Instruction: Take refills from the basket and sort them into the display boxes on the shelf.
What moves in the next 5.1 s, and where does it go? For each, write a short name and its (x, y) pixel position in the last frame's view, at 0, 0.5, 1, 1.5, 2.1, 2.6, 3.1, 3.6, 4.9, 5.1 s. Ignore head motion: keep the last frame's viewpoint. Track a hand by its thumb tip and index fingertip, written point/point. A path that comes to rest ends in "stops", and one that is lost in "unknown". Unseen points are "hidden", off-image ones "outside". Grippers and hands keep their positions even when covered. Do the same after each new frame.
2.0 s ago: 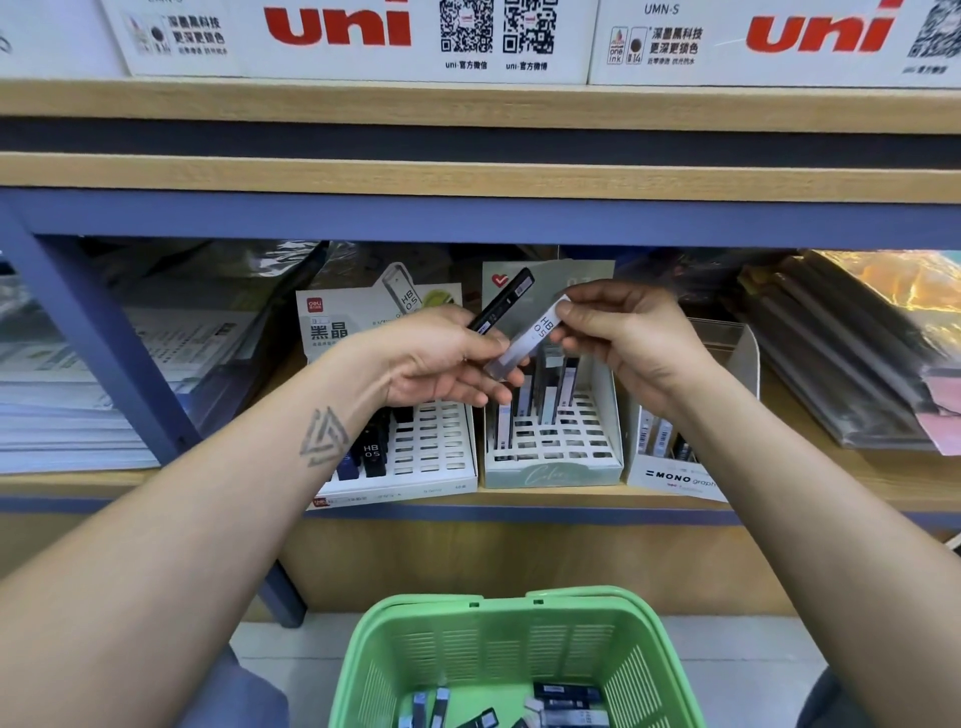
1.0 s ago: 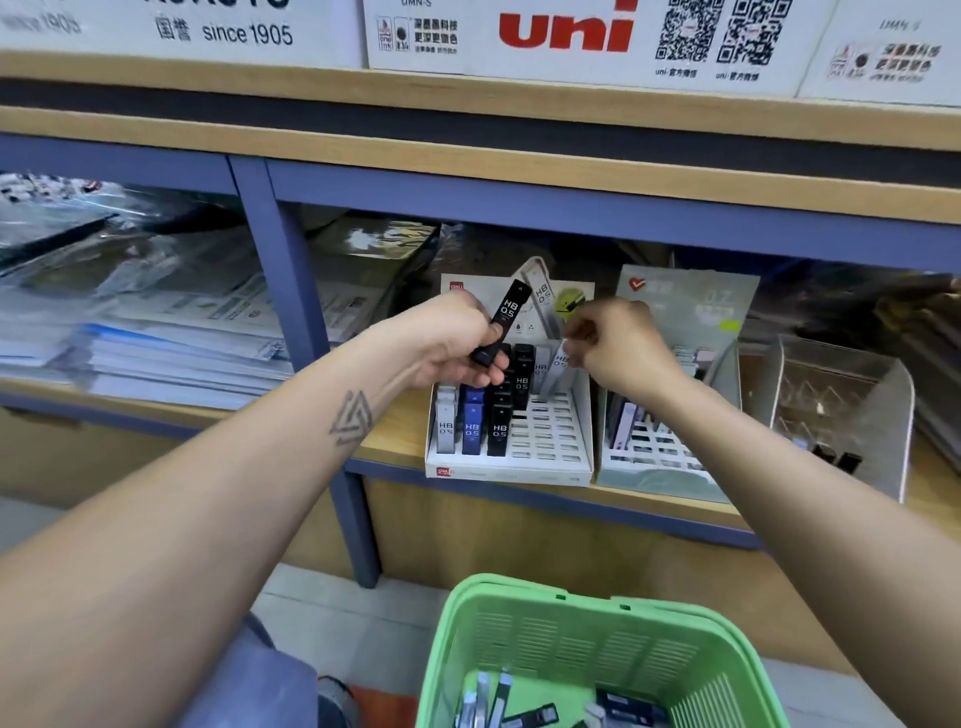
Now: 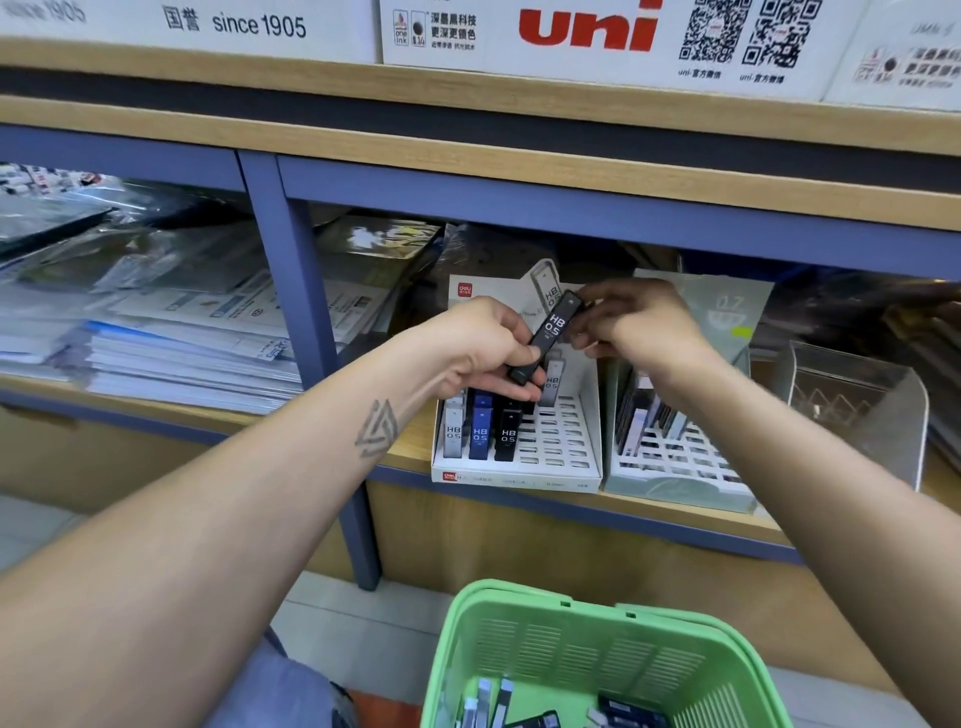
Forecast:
black HB refill case: (545, 336) (596, 366) (566, 374) (534, 384) (529, 390) stops
left hand: (528, 358)/(527, 353) (585, 394)/(582, 385) (521, 377)/(521, 348) (516, 395)/(512, 363) (512, 394)/(508, 369) (527, 368)/(542, 360) (562, 638)/(569, 646) outside/(495, 726) outside outside
right hand: (596, 329)/(575, 308) (621, 336)/(617, 318) (584, 352)/(578, 340) (549, 368)/(543, 361) (559, 372)/(533, 357) (606, 398)/(580, 382) (654, 661)/(630, 663) outside/(633, 711) outside outside

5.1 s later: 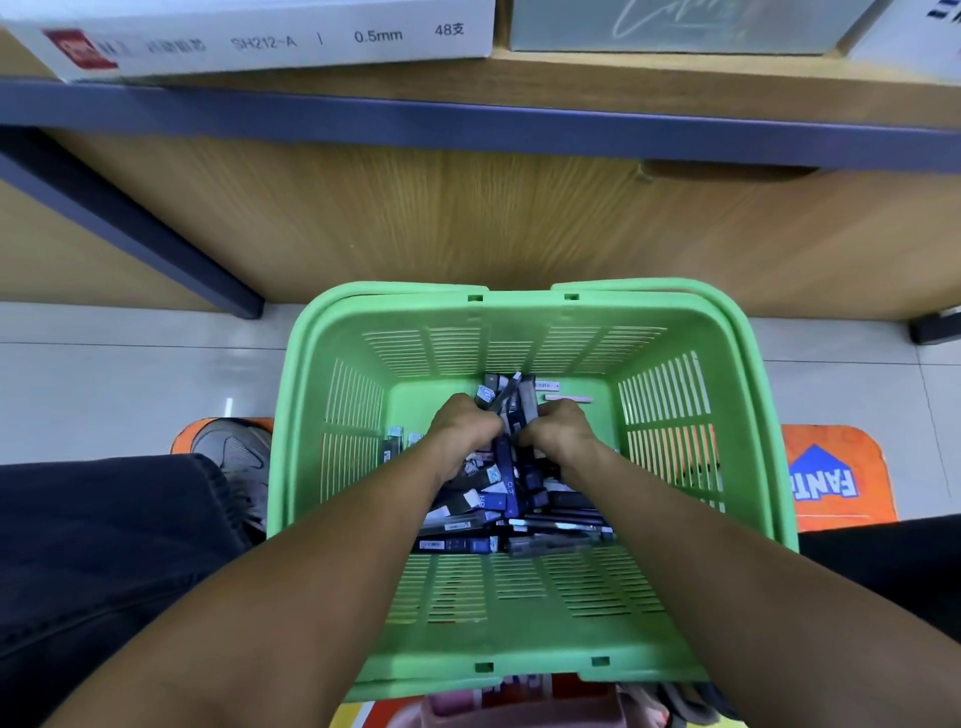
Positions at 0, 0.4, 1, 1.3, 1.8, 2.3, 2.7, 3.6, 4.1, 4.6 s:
bunch of assorted refill cases: (508, 425) (488, 429) (490, 426) (502, 420) (514, 411) (508, 283) outside hidden hidden hidden
silver HB refill case: hidden hidden (537, 420) (549, 412) (573, 395) (652, 269) (772, 16) outside outside outside
blue HB refill case: hidden hidden (474, 464) (487, 471) (501, 469) (477, 383) (489, 196) outside hidden outside
left hand: (492, 430)/(488, 427) (524, 411)/(482, 419) (519, 436)/(498, 424) (527, 440)/(505, 410) (549, 431)/(548, 425) (568, 323)/(564, 280) (630, 64)/outside unknown
right hand: (513, 445)/(524, 434) (488, 443)/(491, 434) (530, 429)/(531, 415) (549, 426)/(537, 415) (585, 408)/(579, 398) (706, 260)/(684, 249) outside unknown

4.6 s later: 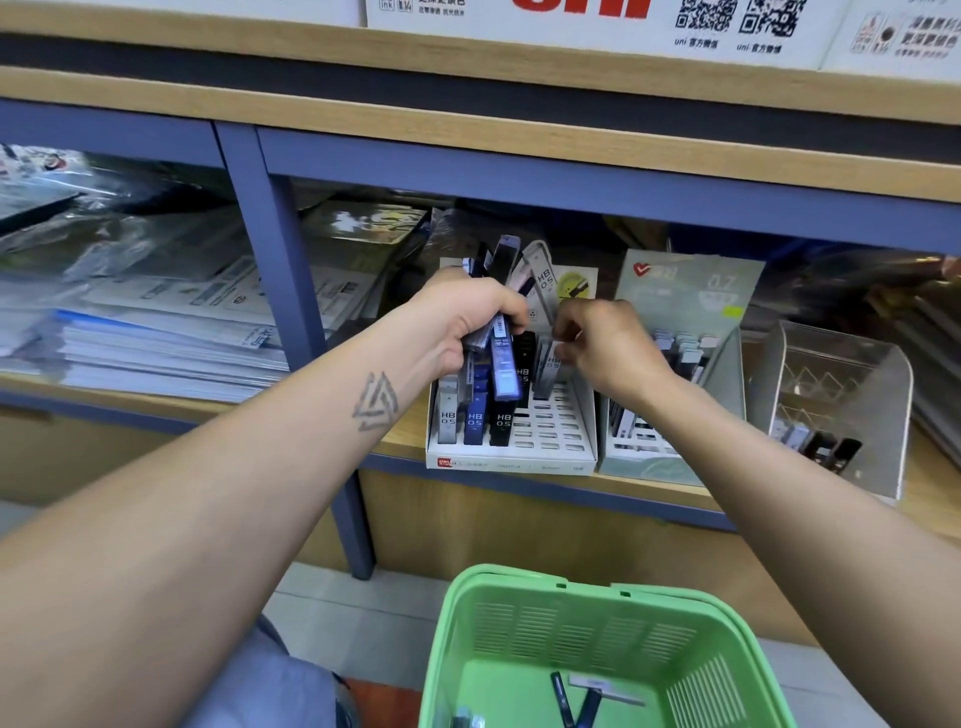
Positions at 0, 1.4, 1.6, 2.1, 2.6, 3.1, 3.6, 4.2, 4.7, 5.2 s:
bunch of assorted refill cases: (488, 318) (479, 314) (495, 306) (517, 311) (496, 312) (474, 307) (457, 294) (463, 301) stops
blue HB refill case: (503, 360) (550, 375) (564, 357) (579, 353) (562, 328) (567, 311) (545, 358) (566, 356) stops
left hand: (521, 330)/(519, 319) (527, 304)/(513, 303) (543, 307)/(534, 305) (560, 324)/(551, 318) (543, 313)/(534, 316) (518, 319)/(507, 315) (504, 296)/(497, 293) (509, 306)/(503, 304) stops
right hand: (564, 347)/(559, 340) (549, 389)/(541, 321) (565, 345)/(562, 306) (571, 339)/(579, 309) (553, 349)/(558, 314) (602, 316)/(606, 296) (566, 324)/(565, 314) (582, 325)/(571, 319) (594, 328)/(578, 320) (587, 333)/(574, 326)

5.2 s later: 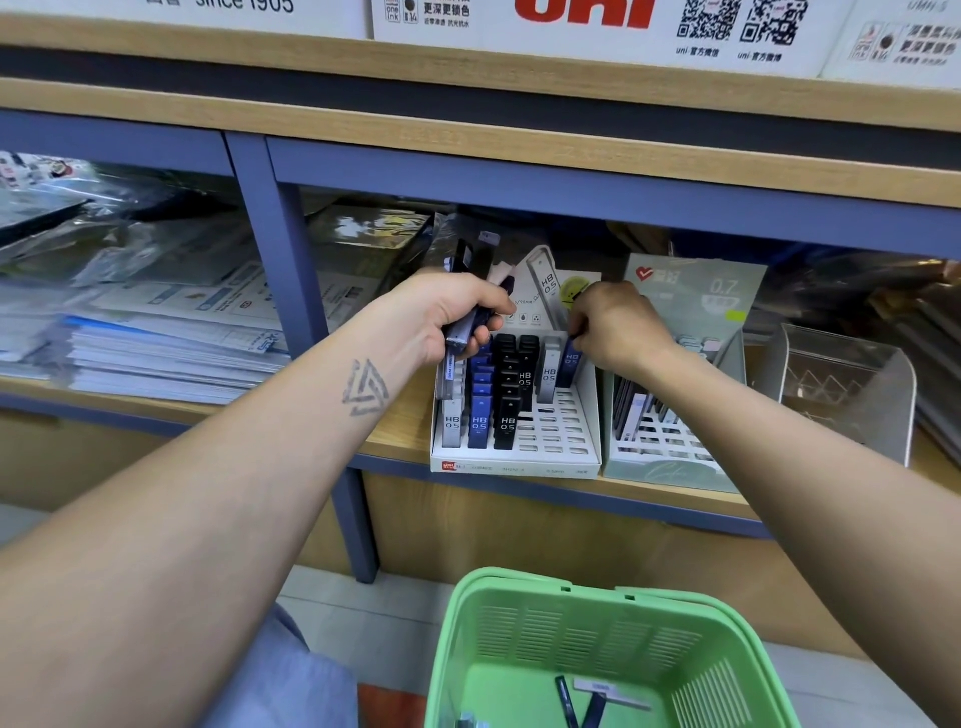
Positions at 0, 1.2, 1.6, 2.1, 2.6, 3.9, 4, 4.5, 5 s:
bunch of assorted refill cases: (464, 308) (505, 336) (511, 329) (506, 326) (495, 314) (485, 318) (485, 318) (491, 335) (501, 334)
blue HB refill case: hidden (536, 342) (544, 354) (589, 384) (547, 341) (567, 368) stops
pink MONO refill case: hidden hidden hidden hidden hidden hidden hidden (536, 305) (581, 329)
left hand: (508, 316)/(502, 314) (559, 327)/(567, 348) (557, 351)/(554, 357) (552, 342)/(549, 344) (530, 341)/(520, 329) (525, 339)/(520, 338) (526, 341)/(522, 340) (531, 352)/(526, 350) (543, 356)/(543, 353)
right hand: (590, 337)/(578, 330) (579, 322)/(580, 308) (587, 345)/(587, 324) (570, 350)/(557, 332) (576, 343)/(581, 336) (593, 338)/(585, 328) (594, 338)/(585, 329) (578, 332)/(558, 316) (590, 323)/(582, 319)

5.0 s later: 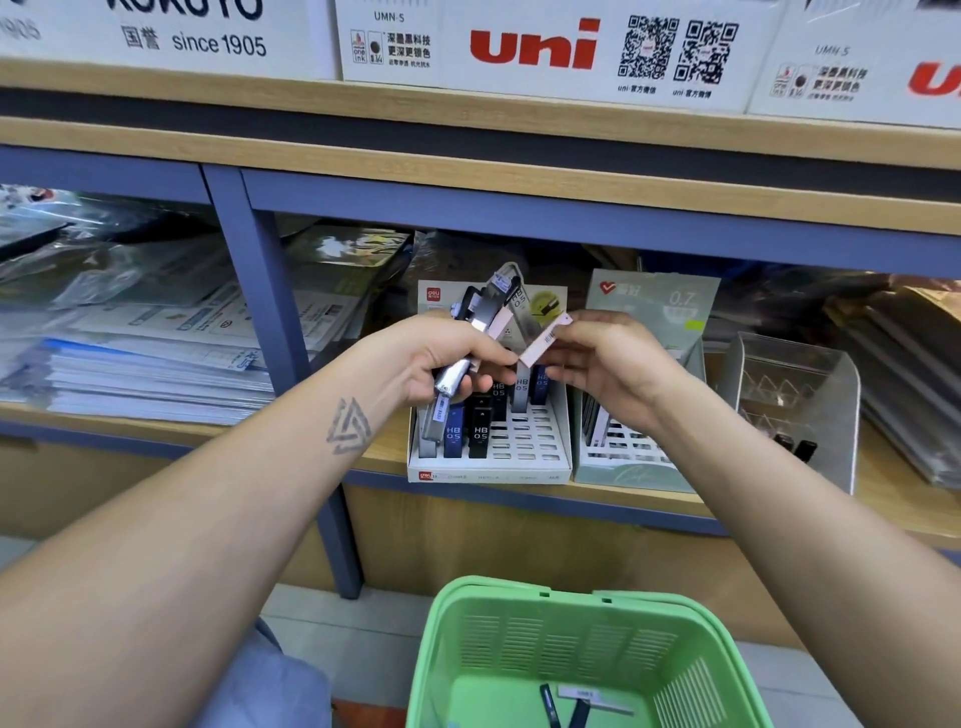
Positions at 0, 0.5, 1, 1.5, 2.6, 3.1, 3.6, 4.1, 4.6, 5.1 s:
bunch of assorted refill cases: (470, 347) (562, 356) (691, 383) (730, 413) (718, 411) (719, 414) (712, 414) (700, 427) (676, 420) (703, 418)
pink MONO refill case: (545, 341) (610, 378) (743, 397) (792, 419) (828, 469) (816, 470) stops
pink MONO refill case: hidden hidden hidden hidden hidden hidden hidden (748, 440) (758, 432) (797, 426)
left hand: (510, 367)/(511, 365) (606, 376)/(597, 370) (735, 415)/(729, 405) (776, 442)/(766, 438) (761, 431)/(752, 427) (760, 437)/(750, 432) (756, 436)/(742, 433) (749, 454)/(745, 445) (726, 443)/(716, 440) (752, 441)/(741, 440)
right hand: (554, 335)/(546, 331) (624, 372)/(623, 358) (783, 394)/(779, 386) (840, 417)/(827, 400) (854, 450)/(837, 446) (834, 451)/(823, 448) (853, 451)/(834, 442) (754, 415)/(749, 409) (778, 429)/(770, 409) (808, 417)/(811, 403)

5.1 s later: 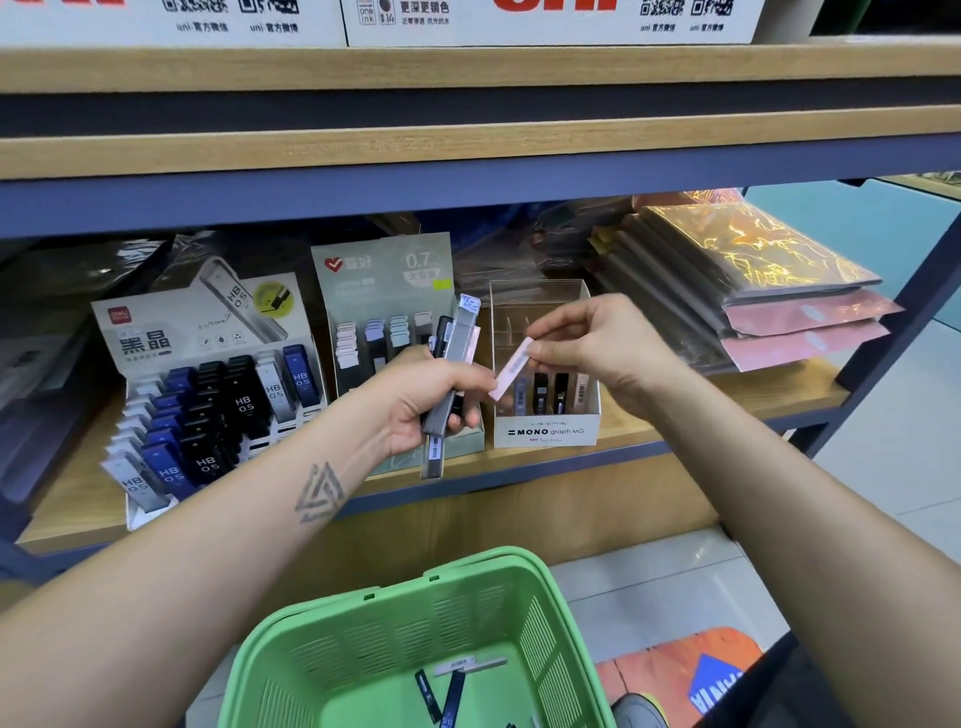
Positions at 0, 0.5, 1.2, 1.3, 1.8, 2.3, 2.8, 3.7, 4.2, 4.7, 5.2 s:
bunch of assorted refill cases: (449, 378) (455, 382) (452, 384) (452, 384) (462, 396) (454, 398) (415, 395) (131, 389) (131, 405) (139, 398) (170, 405)
pink MONO refill case: (512, 368) (590, 382) (586, 388) (586, 388) hidden hidden hidden (545, 396) stops
black HB refill case: hidden hidden hidden hidden (474, 414) (478, 386) (484, 368) (268, 379) (228, 408) (239, 415) hidden
left hand: (492, 390)/(493, 390) (503, 392)/(496, 394) (500, 396)/(496, 394) (500, 396)/(496, 396) (509, 408)/(517, 407) (496, 411)/(512, 408) (470, 393)/(478, 397) (199, 360)/(177, 383) (200, 377)/(182, 401) (196, 352)/(200, 394) (236, 347)/(236, 391)
right hand: (533, 354)/(533, 339) (592, 369)/(582, 363) (609, 382)/(590, 386) (609, 382)/(591, 384) (560, 363)/(548, 352) (491, 362)/(497, 366) (499, 344)/(497, 333) (263, 352)/(262, 346) (229, 382)/(219, 370) (265, 383)/(231, 378) (250, 332)/(246, 331)

